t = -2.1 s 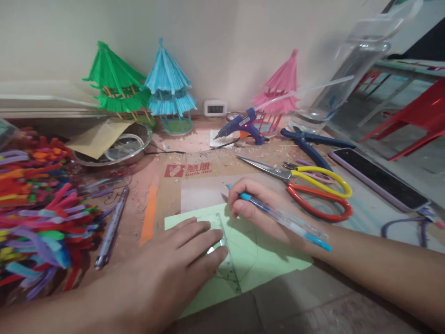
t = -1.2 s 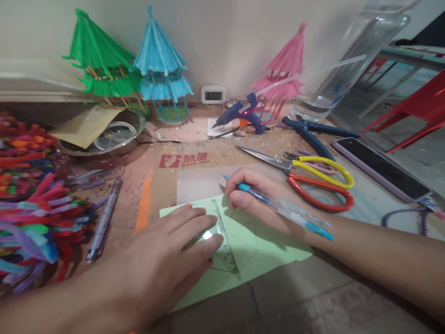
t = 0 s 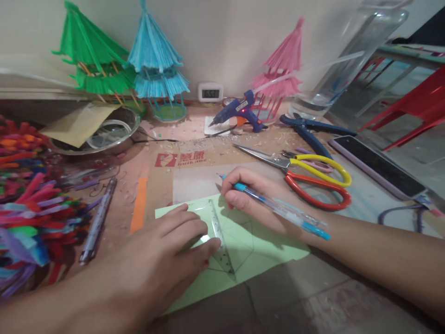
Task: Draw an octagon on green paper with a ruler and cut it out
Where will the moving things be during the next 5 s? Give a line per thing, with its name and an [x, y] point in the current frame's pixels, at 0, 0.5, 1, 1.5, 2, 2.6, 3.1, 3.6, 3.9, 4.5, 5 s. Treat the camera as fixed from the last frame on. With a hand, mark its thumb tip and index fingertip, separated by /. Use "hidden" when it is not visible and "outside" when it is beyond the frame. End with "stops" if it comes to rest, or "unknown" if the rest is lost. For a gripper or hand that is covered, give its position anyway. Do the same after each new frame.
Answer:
blue and clear pen: [275, 207] [275, 207] [275, 207] [275, 207] [275, 208] [274, 207] [276, 210] [271, 190] stops
left hand: [215, 262]/[211, 247] [205, 246]/[213, 256] [203, 245]/[208, 258] [202, 246]/[212, 257] [201, 248]/[215, 255] [198, 250]/[216, 251] [207, 247]/[219, 249] [187, 251]/[219, 248] [192, 251]/[224, 249] [185, 253]/[223, 249] [194, 247]/[220, 252]

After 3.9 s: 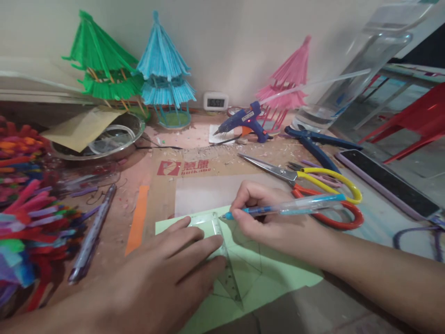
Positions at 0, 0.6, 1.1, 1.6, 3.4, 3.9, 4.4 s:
left hand: [195, 272]/[230, 270] [187, 273]/[229, 271] [199, 268]/[226, 273] [192, 273]/[224, 275] [196, 269]/[212, 275] unknown

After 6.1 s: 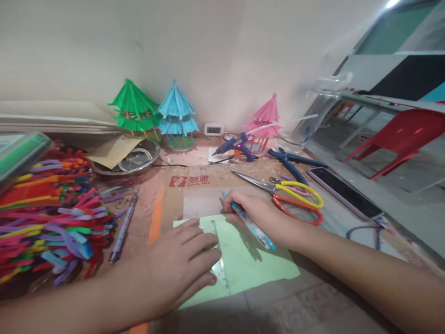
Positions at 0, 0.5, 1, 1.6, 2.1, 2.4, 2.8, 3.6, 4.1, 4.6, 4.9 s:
clear plastic triangle ruler: [213, 250] [204, 243] [208, 248] [212, 234] stops
blue and clear pen: [248, 222] [255, 222] [249, 227] [251, 212] [251, 214] stops
left hand: [217, 267]/[218, 259] [207, 250]/[209, 231] [215, 259]/[213, 237] [220, 244]/[217, 216] [210, 252]/[220, 251] [207, 247]/[220, 252] [206, 241]/[222, 243] [211, 241]/[219, 251] [211, 242]/[220, 249] [207, 244]/[217, 249] [207, 244]/[219, 249]
right hand: [227, 214]/[229, 214] [233, 207]/[230, 213] [231, 217]/[229, 215] [225, 204]/[223, 205] [224, 207]/[221, 206] [225, 206]/[221, 205] [225, 208]/[221, 207] stops

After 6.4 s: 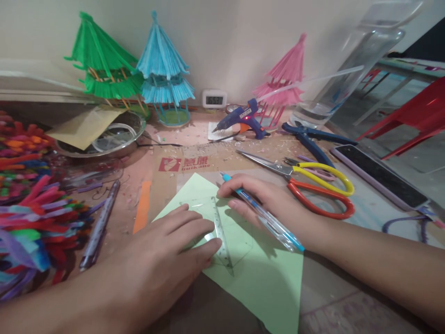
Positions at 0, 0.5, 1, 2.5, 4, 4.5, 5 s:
blue and clear pen: [262, 212] [262, 212] [262, 213] [261, 212] [274, 202] [271, 191] [270, 193]
right hand: [227, 202]/[222, 200] [226, 202]/[223, 200] [227, 201]/[222, 200] [225, 201]/[220, 199] [229, 201]/[227, 202] [229, 196]/[235, 201] [229, 198]/[234, 202]

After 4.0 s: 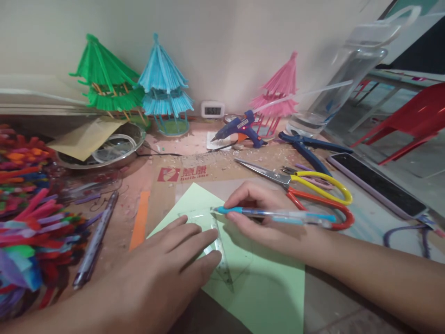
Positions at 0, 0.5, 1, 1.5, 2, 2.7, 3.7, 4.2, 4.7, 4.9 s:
light green paper sheet: [236, 263] [236, 263] [236, 263] [236, 263] [236, 263] [236, 263] [236, 263] [236, 263] [244, 283] [247, 287]
clear plastic triangle ruler: [211, 243] [211, 243] [211, 243] [210, 243] [210, 243] [209, 245] [209, 245] [208, 245] [212, 273] [213, 279]
blue and clear pen: [274, 214] [270, 203] [269, 204] [269, 204] [268, 203] [266, 203] [265, 203] [273, 200] [245, 210] [240, 211]
left hand: [208, 257]/[219, 265] [200, 264]/[214, 265] [203, 263]/[216, 263] [200, 263]/[213, 268] [203, 263]/[213, 266] [193, 266]/[208, 268] [182, 264]/[211, 268] [183, 268]/[209, 272] [214, 302]/[212, 304] [213, 314]/[214, 308]
right hand: [228, 213]/[227, 213] [229, 208]/[235, 213] [228, 209]/[234, 213] [227, 209]/[233, 213] [227, 208]/[233, 213] [228, 207]/[234, 213] [227, 207]/[232, 212] [230, 197]/[227, 202] [221, 211]/[219, 199] [222, 211]/[218, 204]

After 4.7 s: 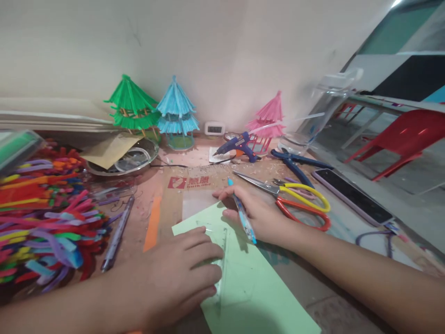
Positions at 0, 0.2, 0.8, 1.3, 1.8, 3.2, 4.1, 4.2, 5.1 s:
light green paper sheet: [241, 274] [243, 278] [245, 279] [246, 281] [248, 285] [239, 273] [238, 275] [234, 276] [232, 273]
clear plastic triangle ruler: [215, 260] [216, 263] [210, 262] [211, 264] [211, 266] [210, 256] [218, 252] [215, 249] [216, 255]
left hand: [217, 279]/[215, 285] [217, 285]/[216, 287] [218, 285]/[215, 276] [220, 288]/[215, 271] [221, 286]/[217, 261] [208, 257]/[213, 255] [212, 260]/[214, 234] [212, 258]/[212, 230] [204, 257]/[210, 262]
right hand: [223, 213]/[221, 203] [223, 214]/[220, 207] [224, 216]/[219, 208] [225, 215]/[225, 208] [221, 216]/[229, 208] [233, 208]/[236, 205] [229, 205]/[235, 204] stops

